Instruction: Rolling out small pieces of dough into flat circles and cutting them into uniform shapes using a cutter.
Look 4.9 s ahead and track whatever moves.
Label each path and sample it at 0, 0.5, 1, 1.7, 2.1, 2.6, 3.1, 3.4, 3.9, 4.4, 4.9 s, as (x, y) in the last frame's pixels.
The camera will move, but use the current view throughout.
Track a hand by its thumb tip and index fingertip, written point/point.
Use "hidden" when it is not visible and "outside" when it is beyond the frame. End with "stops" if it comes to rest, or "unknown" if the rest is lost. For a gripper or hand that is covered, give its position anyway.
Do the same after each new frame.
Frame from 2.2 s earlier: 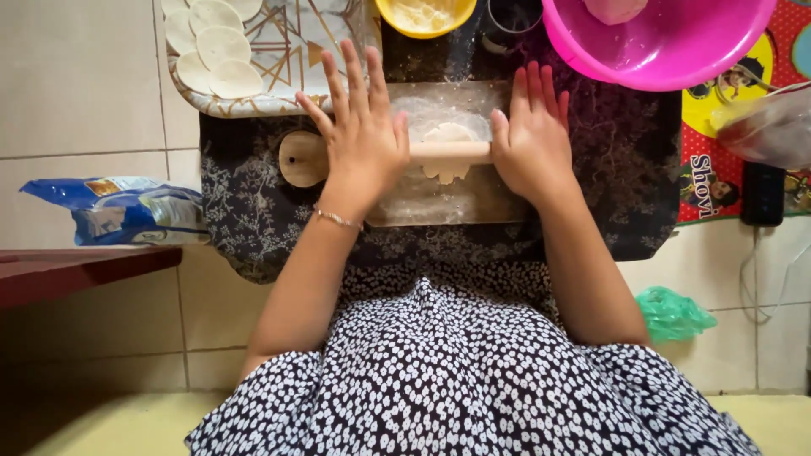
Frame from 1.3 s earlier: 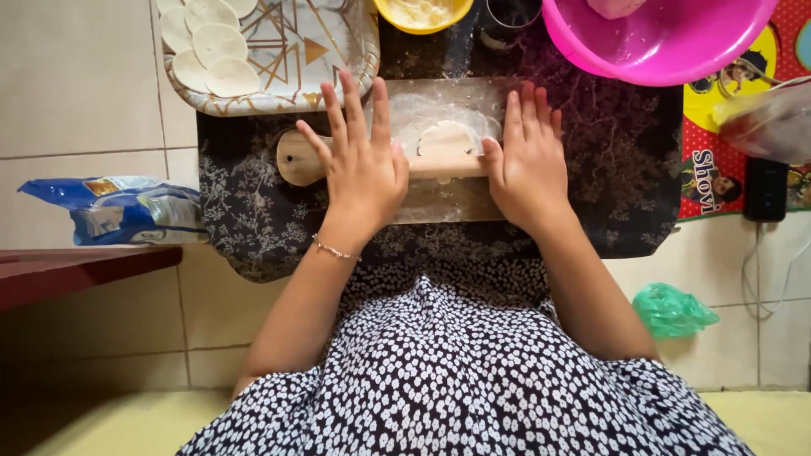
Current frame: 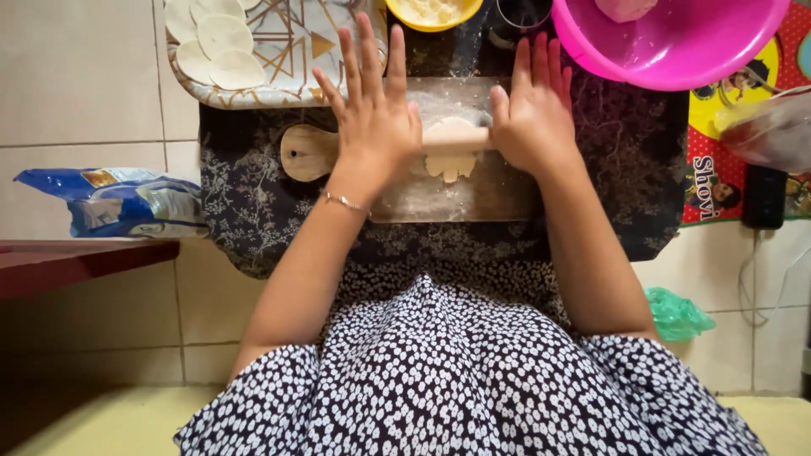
wooden rolling pin: (454, 139) (457, 155) (455, 159) (455, 164) (459, 185) (548, 129) (553, 122) (556, 110) (467, 135) (457, 142) (462, 156)
flattened piece of dough: (451, 157) (451, 157) (451, 157) (451, 157) (451, 157) (464, 151) (471, 120) (493, 125) (462, 144) stops
left hand: (411, 102)/(392, 27) (421, 137)/(401, 68) (417, 135)/(401, 63) (418, 144)/(402, 78) (421, 172)/(421, 130) (448, 157)/(437, 121) (449, 132)/(453, 105) (484, 131)/(483, 134) (440, 166)/(431, 153) (428, 94)/(401, 51) (439, 123)/(418, 57)
right hand: (495, 84)/(526, 39) (497, 124)/(526, 74) (490, 124)/(514, 79) (492, 134)/(516, 92) (476, 199)/(488, 157) (575, 163)/(596, 143) (578, 158)/(597, 140) (579, 151)/(600, 133) (508, 155)/(519, 129) (494, 106)/(522, 63) (500, 147)/(519, 102)

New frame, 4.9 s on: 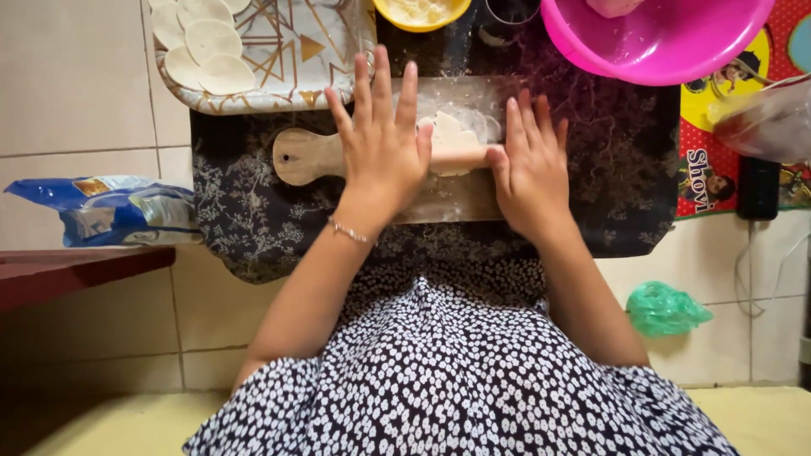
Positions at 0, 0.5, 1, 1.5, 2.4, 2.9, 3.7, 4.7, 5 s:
wooden rolling pin: (456, 157) (458, 152) (456, 136) (458, 155) (459, 163) (460, 171) (454, 141) (452, 153) (451, 153)
left hand: (432, 125)/(409, 60) (437, 121)/(408, 53) (426, 86)/(395, 19) (437, 128)/(408, 65) (437, 143)/(411, 83) (435, 170)/(416, 106) (395, 68)/(345, 9) (416, 113)/(369, 48) (416, 116)/(368, 47)
right hand: (494, 147)/(511, 102) (494, 138)/(508, 95) (490, 100)/(511, 62) (492, 144)/(510, 97) (489, 161)/(498, 119) (492, 176)/(504, 134) (513, 66)/(516, 59) (495, 91)/(515, 60) (501, 100)/(521, 61)

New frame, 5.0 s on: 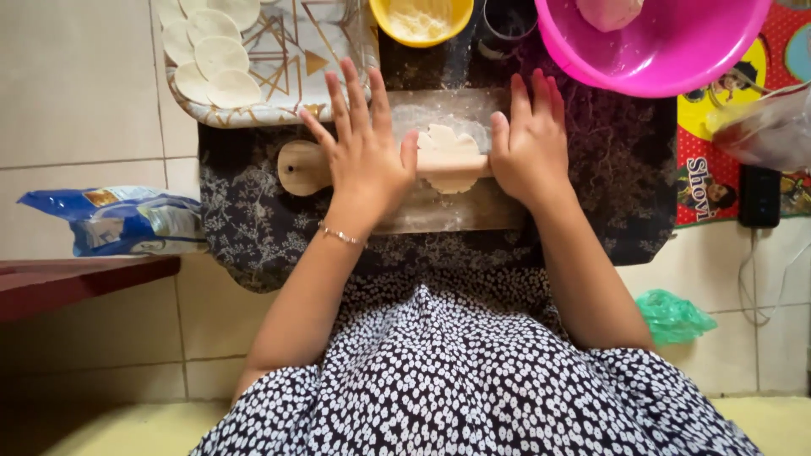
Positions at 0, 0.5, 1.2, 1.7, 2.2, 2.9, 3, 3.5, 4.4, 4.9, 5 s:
wooden rolling pin: (451, 166) (449, 181) (448, 179) (447, 173) (449, 175) (435, 182) (446, 179) (447, 178) (452, 185) (453, 187) (451, 177)
left hand: (417, 130)/(370, 65) (411, 162)/(374, 101) (411, 162)/(382, 101) (407, 152)/(380, 84) (411, 114)/(371, 49) (354, 125)/(338, 79) (363, 117)/(348, 64) (405, 113)/(365, 59) (418, 137)/(374, 80) (417, 141)/(376, 82) (418, 125)/(372, 65)
right hand: (499, 114)/(518, 76) (489, 141)/(516, 97) (483, 146)/(510, 97) (479, 137)/(505, 91) (511, 118)/(513, 88) (518, 119)/(514, 89) (531, 119)/(529, 86) (490, 139)/(496, 94) (489, 149)/(509, 102) (491, 146)/(514, 102) (490, 129)/(514, 86)

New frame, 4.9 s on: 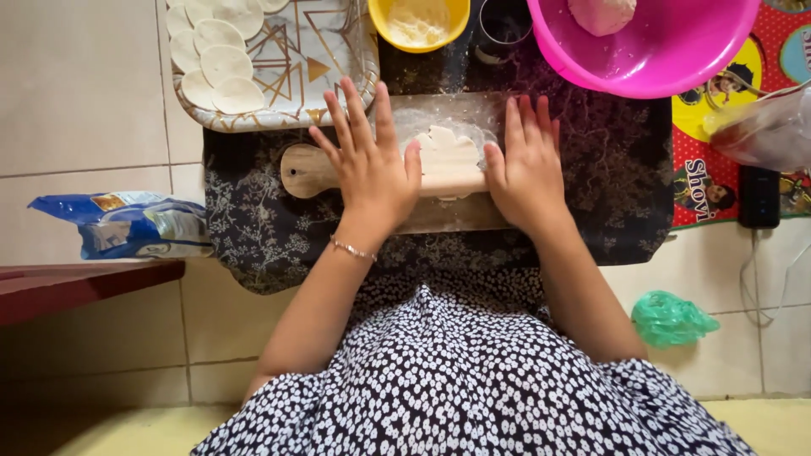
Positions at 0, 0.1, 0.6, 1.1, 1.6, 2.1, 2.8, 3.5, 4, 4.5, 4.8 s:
wooden rolling pin: (452, 185) (451, 175) (454, 185) (452, 170) (453, 172) (455, 180) (452, 162) (447, 139) (452, 170) (455, 195) (453, 173)
left hand: (417, 140)/(376, 83) (418, 125)/(372, 66) (426, 145)/(387, 87) (421, 120)/(375, 61) (435, 129)/(378, 69) (432, 142)/(389, 85) (421, 95)/(369, 45) (398, 38)/outside (418, 114)/(388, 65) (426, 174)/(399, 126) (422, 135)/(390, 78)
right hand: (490, 145)/(512, 101) (488, 128)/(512, 86) (490, 148)/(509, 101) (490, 119)/(511, 79) (484, 132)/(511, 86) (493, 141)/(515, 97) (493, 104)/(513, 75) (504, 64)/(505, 91) (491, 123)/(510, 86) (489, 181)/(517, 137) (490, 127)/(517, 81)

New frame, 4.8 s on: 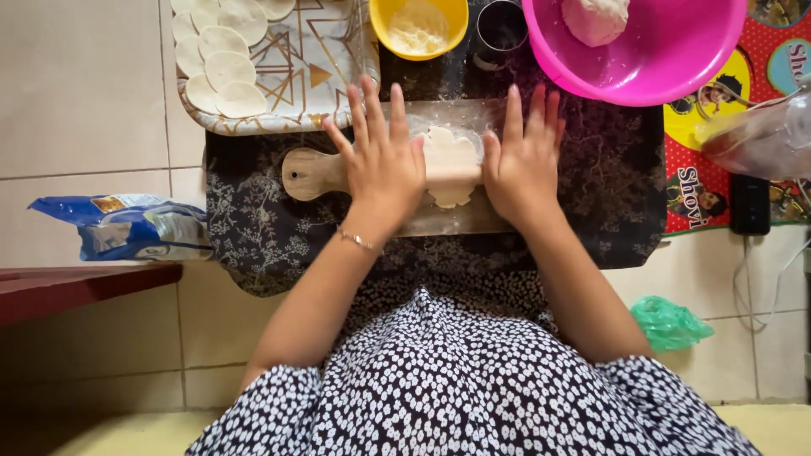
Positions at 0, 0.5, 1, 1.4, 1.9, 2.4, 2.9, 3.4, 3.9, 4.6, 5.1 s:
wooden rolling pin: (452, 176) (448, 148) (452, 163) (446, 142) (450, 151) (445, 135) (452, 159) (447, 154) (454, 187) (450, 149) (444, 136)
left hand: (423, 139)/(392, 84) (411, 71)/(374, 22) (424, 109)/(389, 58) (412, 54)/(378, 9) (419, 87)/(390, 42) (405, 46)/(379, 2) (424, 110)/(389, 64) (423, 93)/(386, 47) (433, 163)/(397, 114) (428, 125)/(394, 70) (434, 176)/(409, 125)
right hand: (488, 132)/(515, 87) (503, 82)/(509, 69) (490, 118)/(509, 87) (499, 72)/(500, 89) (498, 101)/(495, 95) (504, 69)/(499, 93) (487, 122)/(509, 88) (480, 109)/(508, 68) (481, 165)/(507, 122) (481, 125)/(501, 87) (464, 175)/(476, 124)

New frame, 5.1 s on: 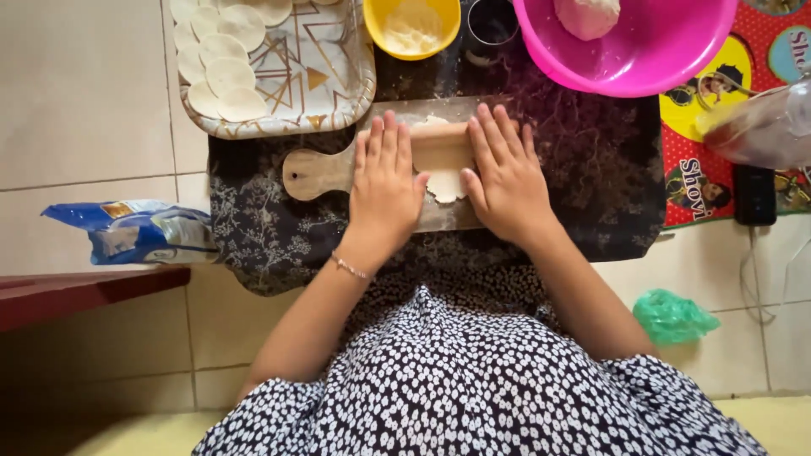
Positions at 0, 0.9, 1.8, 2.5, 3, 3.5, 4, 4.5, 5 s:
wooden rolling pin: (440, 133) (436, 143) (414, 165) (433, 159) (429, 162) (436, 167) (431, 157) (427, 181) (419, 161)
left hand: (431, 173)/(406, 124) (425, 192)/(404, 145) (375, 196)/(377, 172) (384, 179)/(395, 158) (380, 183)/(389, 158) (382, 188)/(397, 171) (397, 174)/(396, 138) (397, 212)/(391, 172) (401, 178)/(387, 137)
right hand: (461, 171)/(471, 121) (460, 189)/(469, 137) (741, 219)/(760, 189) (732, 223)/(754, 209) (731, 226)/(758, 212) (791, 240)/(810, 228) (444, 177)/(462, 123) (447, 207)/(461, 154) (447, 162)/(456, 116)

